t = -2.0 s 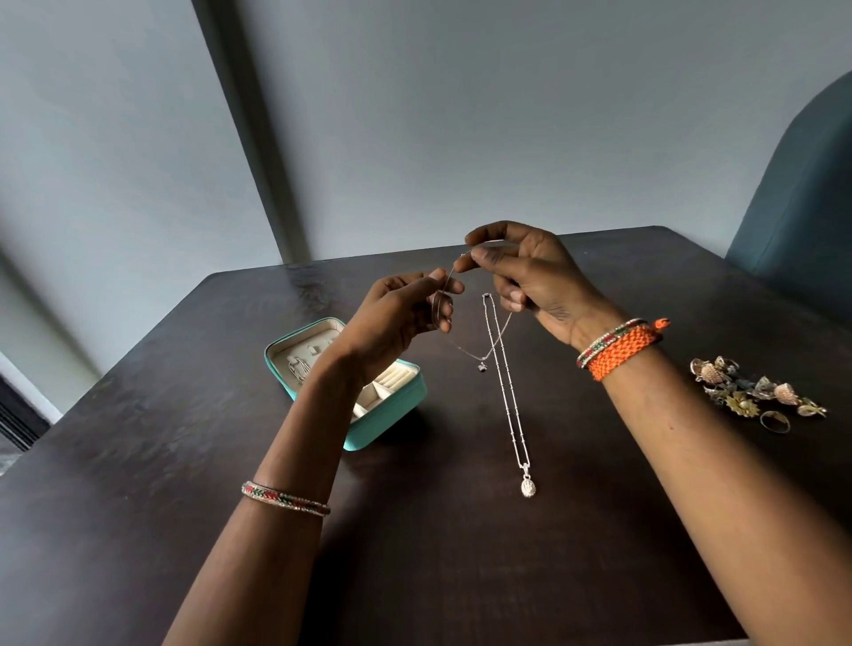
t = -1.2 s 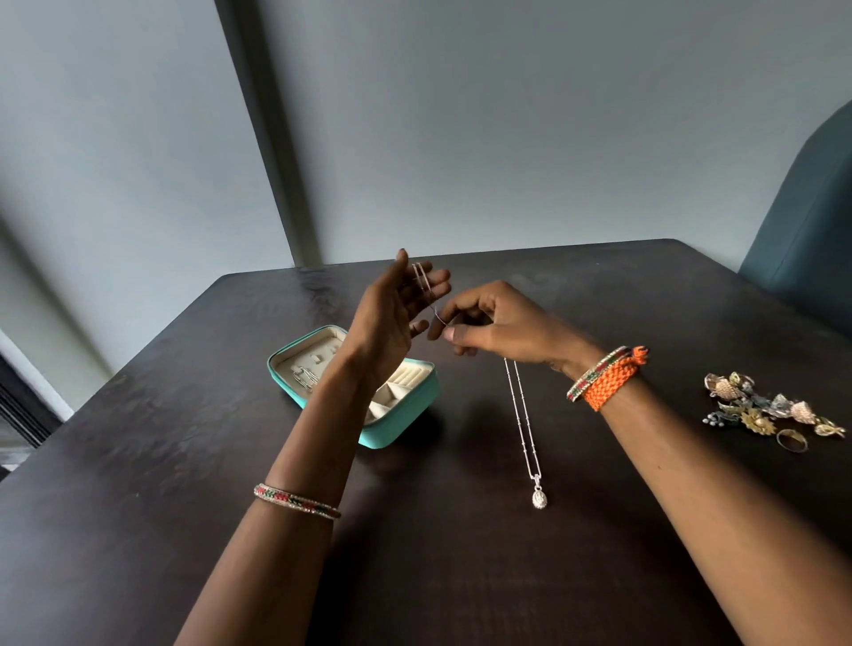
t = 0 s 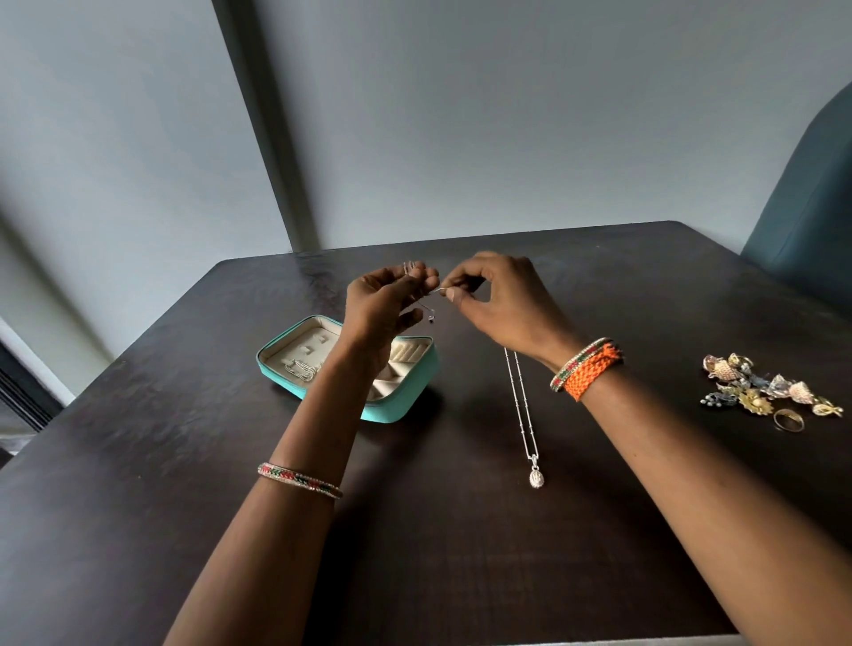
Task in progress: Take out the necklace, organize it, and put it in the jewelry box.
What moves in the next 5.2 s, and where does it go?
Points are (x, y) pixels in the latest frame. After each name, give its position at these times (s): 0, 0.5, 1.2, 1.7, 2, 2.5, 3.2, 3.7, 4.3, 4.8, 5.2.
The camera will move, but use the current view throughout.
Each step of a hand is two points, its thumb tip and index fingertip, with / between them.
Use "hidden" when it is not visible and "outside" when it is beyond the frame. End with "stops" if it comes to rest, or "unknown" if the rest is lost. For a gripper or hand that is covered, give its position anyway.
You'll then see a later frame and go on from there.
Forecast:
thin necklace with small dark charm: (426, 293) (447, 298) (441, 282) (450, 277) (447, 273) (451, 290) (443, 291) (457, 291) (433, 309) (440, 316) (454, 323)
left hand: (426, 272)/(431, 272) (460, 300)/(458, 297) (439, 266)/(441, 279) (454, 265)/(454, 269) (434, 256)/(427, 269) (422, 284)/(426, 281) (427, 282)/(422, 289) (446, 277)/(456, 295) (430, 278)/(433, 298) (438, 295)/(441, 311) (454, 290)/(451, 319)
right hand: (448, 292)/(444, 286) (464, 287)/(461, 286) (448, 266)/(428, 272) (456, 269)/(447, 278) (459, 270)/(454, 276) (462, 285)/(456, 292) (450, 298)/(452, 293) (465, 281)/(465, 301) (435, 310)/(433, 312) (444, 298)/(438, 285) (453, 303)/(454, 287)

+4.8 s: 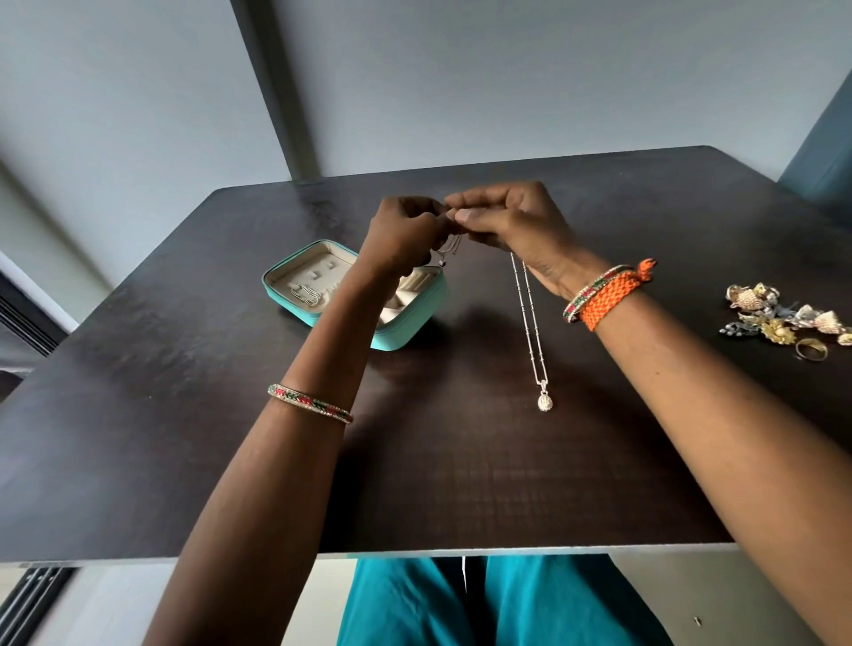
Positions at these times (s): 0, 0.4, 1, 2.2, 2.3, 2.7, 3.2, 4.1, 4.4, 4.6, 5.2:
teal jewelry box: (367, 297) (367, 297) (367, 297) (402, 302) (405, 301) (405, 302) (408, 302) (410, 297) stops
thin necklace with small dark charm: (450, 240) (465, 247) (498, 191) (387, 247) (389, 254) (373, 248) (377, 246) (390, 251) (394, 254) (395, 261) (394, 262)
left hand: (448, 217)/(451, 234) (466, 211)/(463, 243) (429, 192)/(433, 190) (357, 213)/(359, 198) (357, 215)/(361, 201) (356, 219)/(362, 201) (360, 219)/(364, 204) (373, 218)/(375, 193) (379, 221)/(382, 188) (372, 213)/(377, 197) (379, 238)/(371, 219)
right hand: (455, 219)/(449, 207) (465, 225)/(466, 208) (505, 160)/(495, 164) (387, 228)/(370, 209) (390, 233)/(371, 206) (381, 229)/(365, 219) (394, 221)/(372, 215) (383, 236)/(381, 218) (401, 239)/(402, 214) (390, 232)/(409, 221) (402, 257)/(397, 246)

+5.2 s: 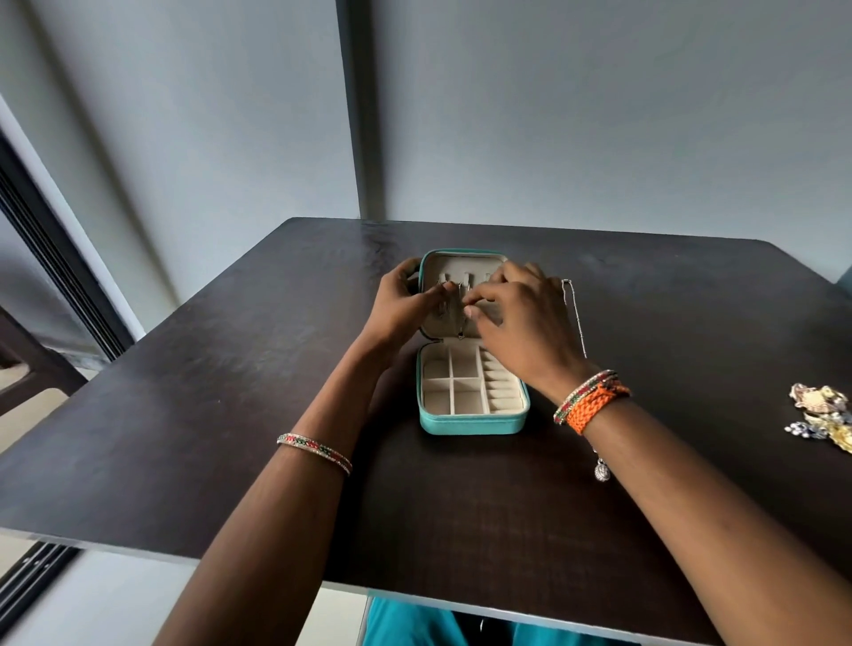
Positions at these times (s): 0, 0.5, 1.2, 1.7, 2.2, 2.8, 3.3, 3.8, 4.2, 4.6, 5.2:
left hand: (450, 286)/(445, 268) (447, 281)/(444, 261) (448, 279)/(445, 262) (449, 280)/(446, 261) (447, 283)/(444, 265) (447, 280)/(443, 259) (448, 283)/(442, 263) (442, 270)/(446, 261) (446, 308)/(447, 263) (446, 322)/(442, 264) (419, 270)/(442, 285)
right hand: (471, 307)/(467, 297) (507, 301)/(474, 294) (489, 307)/(474, 304) (478, 309)/(476, 302) (469, 313)/(474, 308) (506, 311)/(470, 300) (496, 326)/(467, 308) (509, 311)/(470, 288) (495, 318)/(467, 303) (489, 318)/(464, 309) (570, 268)/(548, 249)

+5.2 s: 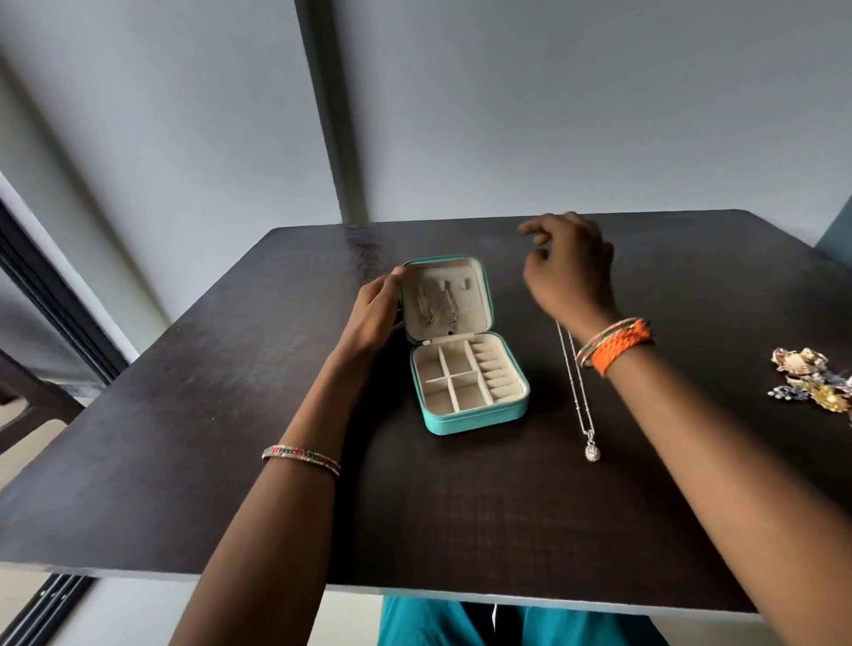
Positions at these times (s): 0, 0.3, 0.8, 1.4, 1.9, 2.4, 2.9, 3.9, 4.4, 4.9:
teal jewelry box: (459, 348) (459, 345) (457, 336) (544, 404) stops
silver necklace with oval pendant: (574, 373) (568, 371) (569, 363) (597, 334) (645, 291) (632, 364) (559, 349) (580, 271) (546, 349) (641, 339)
left hand: (402, 270)/(426, 282) (395, 265)/(424, 284) (422, 269)/(429, 262) (594, 197)/(607, 212) (531, 211)/(555, 238) (588, 183)/(634, 237) (561, 220)/(582, 227) (471, 234)/(494, 246) (489, 255)/(522, 260) (646, 292)/(695, 321)
right hand: (550, 254)/(528, 237) (556, 269)/(552, 271) (557, 254)/(558, 268) (601, 162)/(598, 169) (781, 106)/(769, 115) (635, 247)/(600, 235) (604, 219)/(633, 270) (643, 232)/(653, 233) (550, 337)/(561, 379) (620, 253)/(606, 258)

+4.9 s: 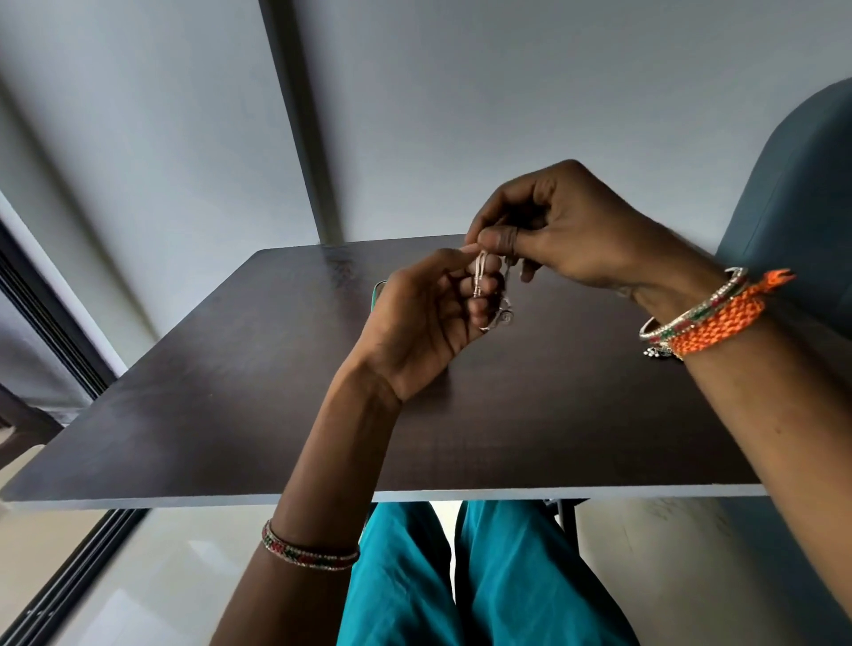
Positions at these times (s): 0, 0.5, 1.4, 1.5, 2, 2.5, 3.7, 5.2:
teal jewelry box: (425, 327) (425, 327) (425, 327) (425, 327) (425, 327) (425, 327) (399, 320) (400, 317)
silver necklace with oval pendant: (491, 290) (477, 288) (475, 290) (470, 295) (453, 311) (445, 290) (426, 283) (427, 293)
left hand: (482, 257)/(506, 271) (464, 247)/(511, 255) (451, 269)/(462, 278) (451, 268)/(455, 280) (459, 281)/(468, 290) (436, 254)/(427, 249) (380, 268)/(379, 291) (382, 268)/(378, 277)
right hand: (478, 239)/(468, 242) (492, 258)/(469, 272) (496, 280)/(490, 290) (491, 290)/(486, 299) (473, 277)/(460, 255) (443, 260)/(436, 256) (420, 254)/(412, 253) (432, 269)/(427, 265)

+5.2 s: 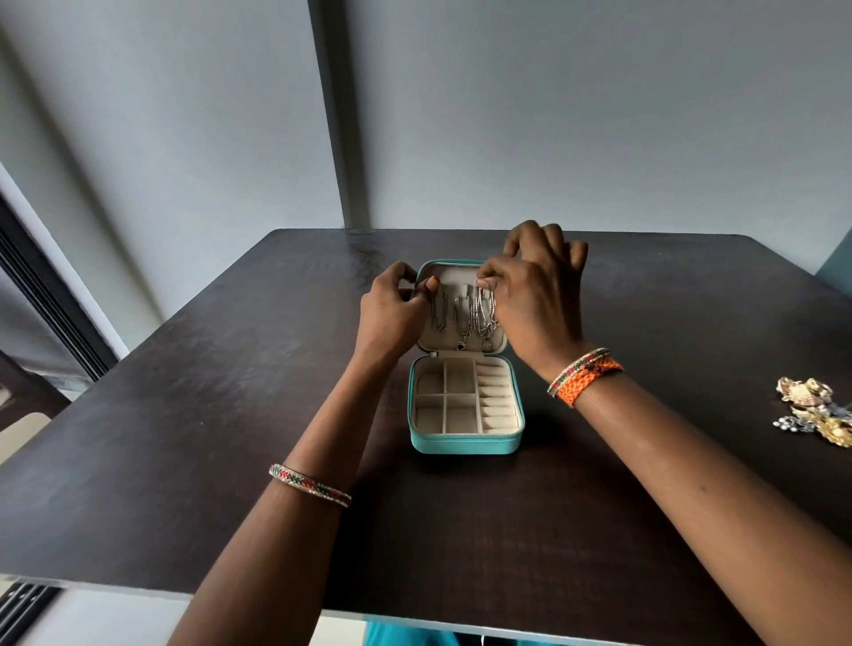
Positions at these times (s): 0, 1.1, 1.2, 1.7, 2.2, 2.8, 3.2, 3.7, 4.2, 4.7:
right hand: (493, 281)/(489, 277) (475, 301)/(471, 289) (473, 301)/(469, 290) (481, 301)/(480, 298) (484, 301)/(489, 317) (468, 326)/(468, 322) (481, 338)/(476, 332) (471, 327)/(473, 324) (466, 325)/(474, 318) (470, 304)/(499, 316)

